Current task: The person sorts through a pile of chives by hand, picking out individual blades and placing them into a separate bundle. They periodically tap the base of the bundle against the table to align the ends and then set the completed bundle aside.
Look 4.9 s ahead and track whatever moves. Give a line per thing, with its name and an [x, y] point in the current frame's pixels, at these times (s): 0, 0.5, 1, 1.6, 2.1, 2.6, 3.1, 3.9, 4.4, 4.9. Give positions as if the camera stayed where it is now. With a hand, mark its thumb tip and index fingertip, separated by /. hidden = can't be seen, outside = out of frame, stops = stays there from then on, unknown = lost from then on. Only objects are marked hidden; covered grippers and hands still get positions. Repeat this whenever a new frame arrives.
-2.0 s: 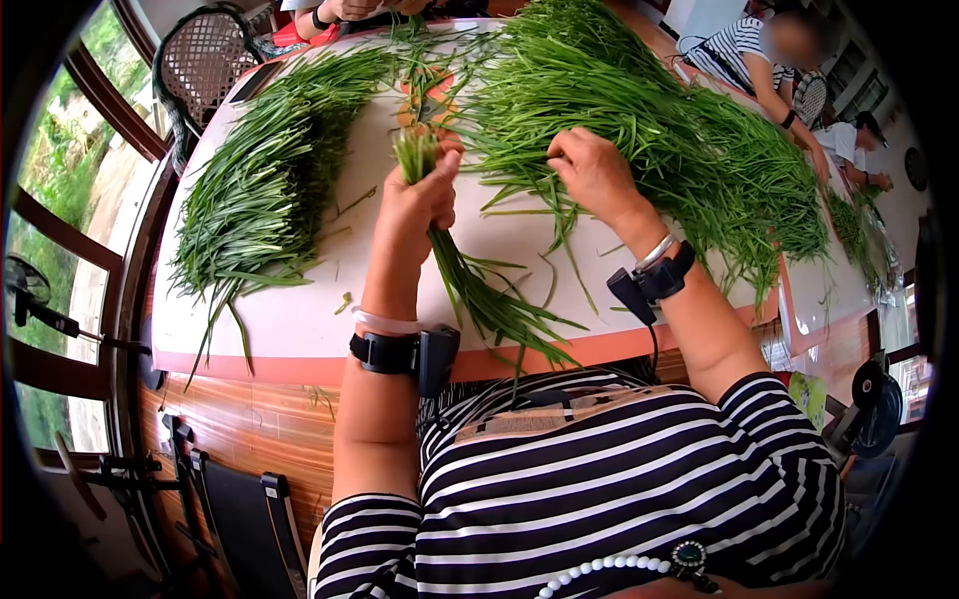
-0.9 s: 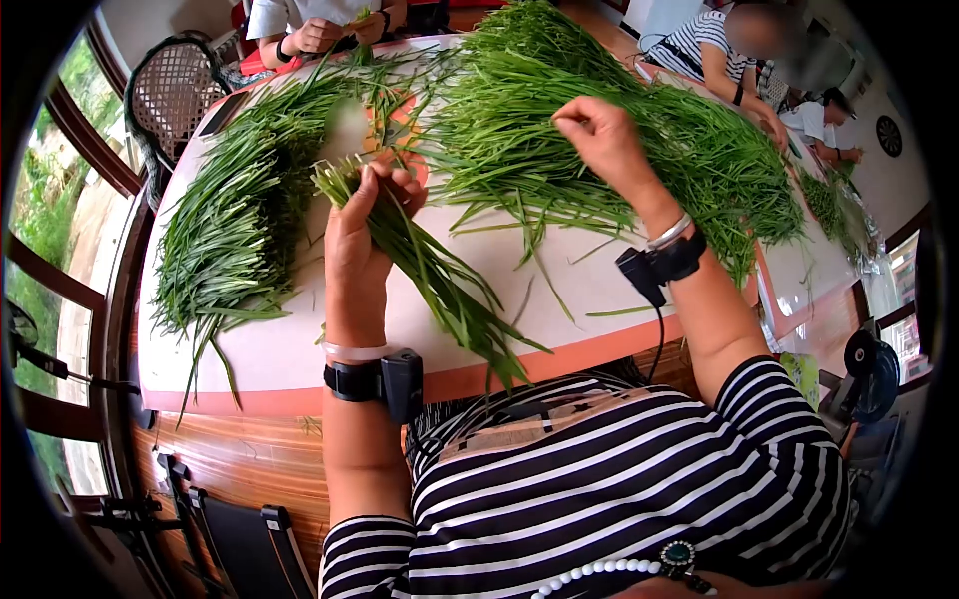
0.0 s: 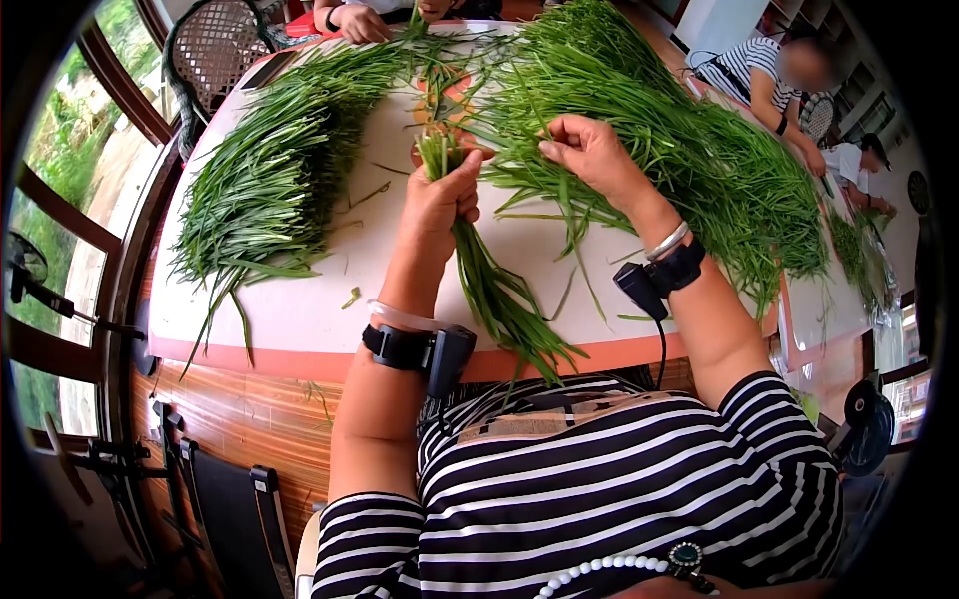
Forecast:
bundle of green chives: [474, 258] [463, 256] [466, 257] [482, 260] [481, 254] [476, 258] [485, 259] [486, 253] [491, 251] [466, 231]
left hand: [479, 152]/[486, 157] [442, 146]/[448, 148] [453, 150]/[460, 157] [471, 152]/[480, 161] [473, 145]/[486, 150] [462, 149]/[470, 160] [492, 161]/[497, 166] [479, 156]/[484, 169] [483, 152]/[496, 147] [396, 137]/[412, 143]
right hand: [543, 147]/[545, 146] [537, 159]/[536, 150] [536, 137]/[542, 142] [549, 130]/[548, 126] [528, 177]/[524, 175] [550, 145]/[565, 145] [514, 194]/[519, 191] [586, 112]/[588, 102] [530, 149]/[531, 146] [584, 144]/[586, 144]

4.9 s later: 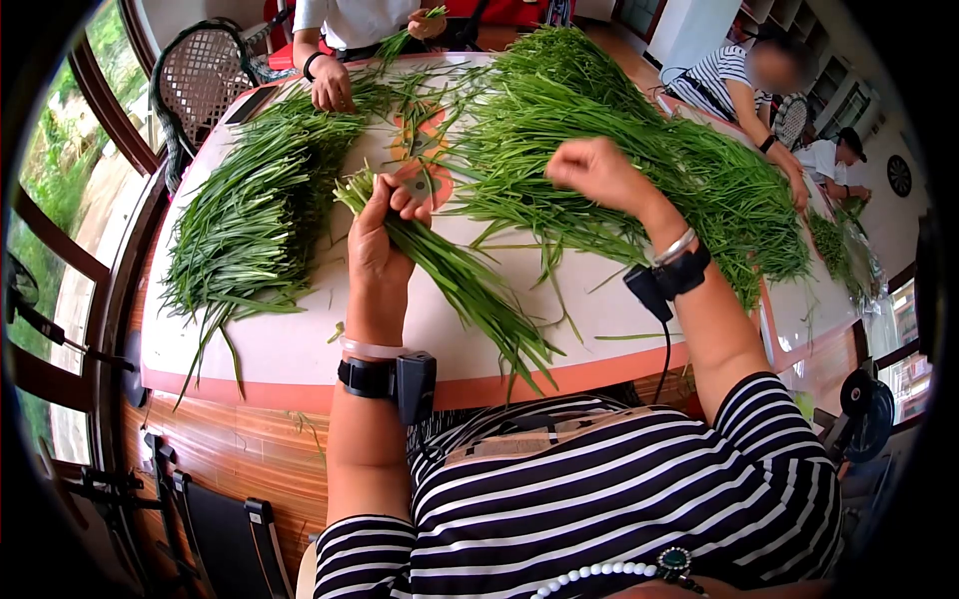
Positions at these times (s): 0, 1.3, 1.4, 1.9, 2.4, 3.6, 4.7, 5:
bundle of green chives: [442, 265] [474, 277] [470, 280] [420, 256] [457, 280] [456, 269] [461, 275] [458, 280]
left hand: [373, 177]/[387, 183] [467, 194]/[474, 178] [462, 194]/[471, 185] [341, 170]/[379, 180] [467, 191]/[469, 182] [439, 182]/[452, 178] [430, 182]/[444, 177] [440, 186]/[449, 191]
right hand: [552, 174]/[555, 174] [500, 204]/[500, 193] [497, 219]/[496, 200] [571, 202]/[580, 196] [550, 173]/[551, 174] [531, 148]/[538, 146] [489, 225]/[482, 214] [486, 235]/[479, 224]

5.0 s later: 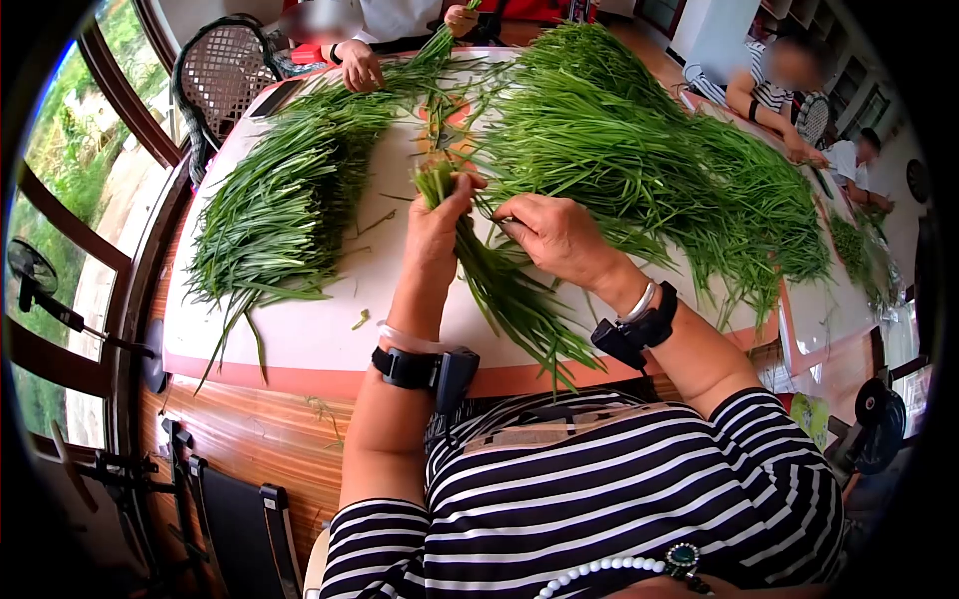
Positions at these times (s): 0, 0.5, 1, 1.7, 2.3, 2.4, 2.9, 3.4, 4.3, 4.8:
bundle of green chives: [482, 270] [451, 260] [489, 266] [474, 249] [504, 275] stops
left hand: [466, 178]/[475, 183] [396, 167]/[415, 166] [474, 174]/[480, 155] [437, 162]/[456, 172] [490, 180]/[508, 179] [494, 185]/[509, 188] [482, 181]/[493, 192] [500, 190]/[510, 191] [496, 190]/[509, 189] [486, 185]/[498, 198]
right hand: [511, 226]/[504, 215] [586, 134]/[592, 132] [541, 141]/[545, 134] [619, 200]/[618, 198] [542, 189]/[553, 191] [522, 213]/[532, 213] [593, 160]/[595, 157] [529, 218]/[536, 217] [524, 210]/[530, 205] [578, 183]/[580, 184]

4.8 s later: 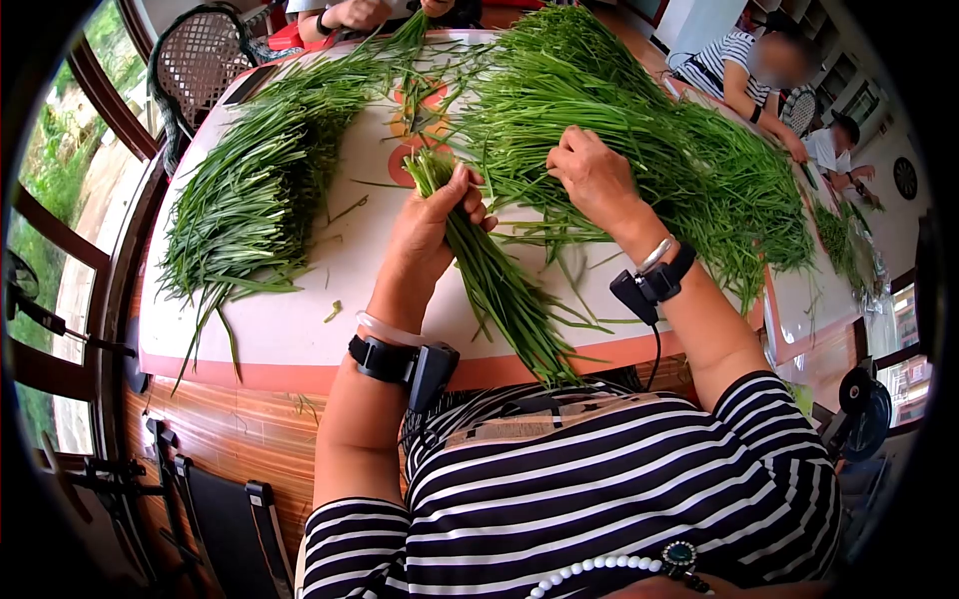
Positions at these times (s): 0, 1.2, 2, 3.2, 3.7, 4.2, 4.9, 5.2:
bundle of green chives: [478, 262] [477, 255] [481, 260] [460, 238] [479, 256] [454, 240] [463, 248] [463, 248]
left hand: [462, 167]/[474, 182] [468, 171]/[471, 179] [467, 168]/[481, 171] [396, 146]/[416, 158] [464, 164]/[471, 159] [395, 148]/[411, 163] [430, 157]/[437, 165] [431, 155]/[442, 158]
right hand: [559, 166]/[560, 168] [563, 117]/[567, 113] [504, 169]/[504, 161] [563, 144]/[568, 141] [490, 164]/[493, 161] [563, 124]/[566, 117] [528, 108]/[531, 106] [543, 35]/[543, 29]

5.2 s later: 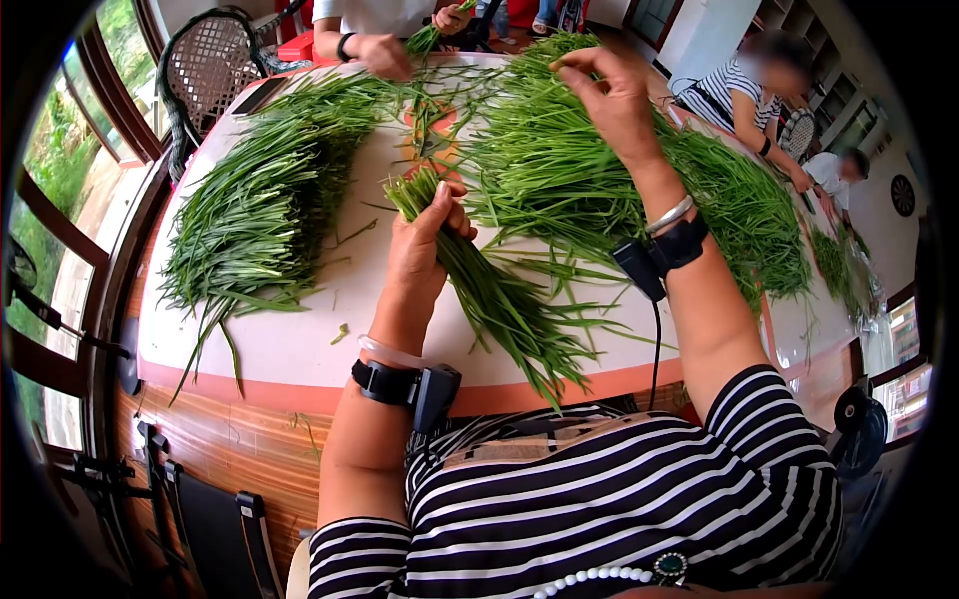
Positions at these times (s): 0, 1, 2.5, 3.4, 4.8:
bundle of green chives: [474, 279] [481, 278] [483, 288] [473, 278] [477, 303]
left hand: [446, 185]/[456, 189] [448, 190]/[454, 179] [459, 194]/[469, 181] [430, 186]/[446, 187] [475, 202]/[484, 201]
right hand: [560, 70]/[560, 63] [457, 198]/[458, 174] [495, 208]/[498, 198] [535, 187]/[539, 187] [494, 235]/[510, 244]

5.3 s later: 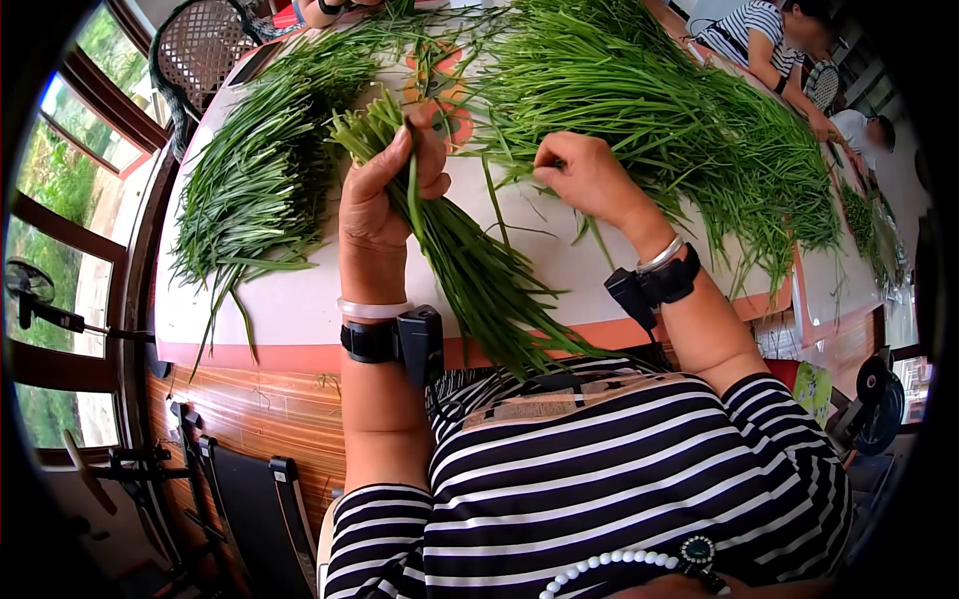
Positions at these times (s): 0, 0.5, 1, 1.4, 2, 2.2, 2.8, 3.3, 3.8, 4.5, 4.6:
bundle of green chives: [445, 240] [446, 238] [485, 234] [481, 224] [483, 223] [456, 214] [492, 240] [496, 233] [470, 218] [488, 226] [488, 223]
left hand: [398, 134]/[423, 121] [423, 121]/[418, 129] [460, 135]/[463, 131] [446, 122]/[453, 106] [416, 112]/[434, 114] [360, 121]/[375, 119] [460, 125]/[465, 140] [485, 133]/[489, 128] [422, 117]/[441, 113] [462, 128]/[464, 124] [467, 127]/[470, 120]
right hand: [538, 172]/[544, 164] [573, 139]/[569, 133] [547, 146]/[541, 142] [548, 145]/[546, 141] [536, 187]/[536, 186] [605, 120]/[607, 116] [575, 132]/[575, 122] [507, 148]/[512, 143] [584, 86]/[582, 77] [565, 73]/[571, 74] [526, 97]/[536, 97]

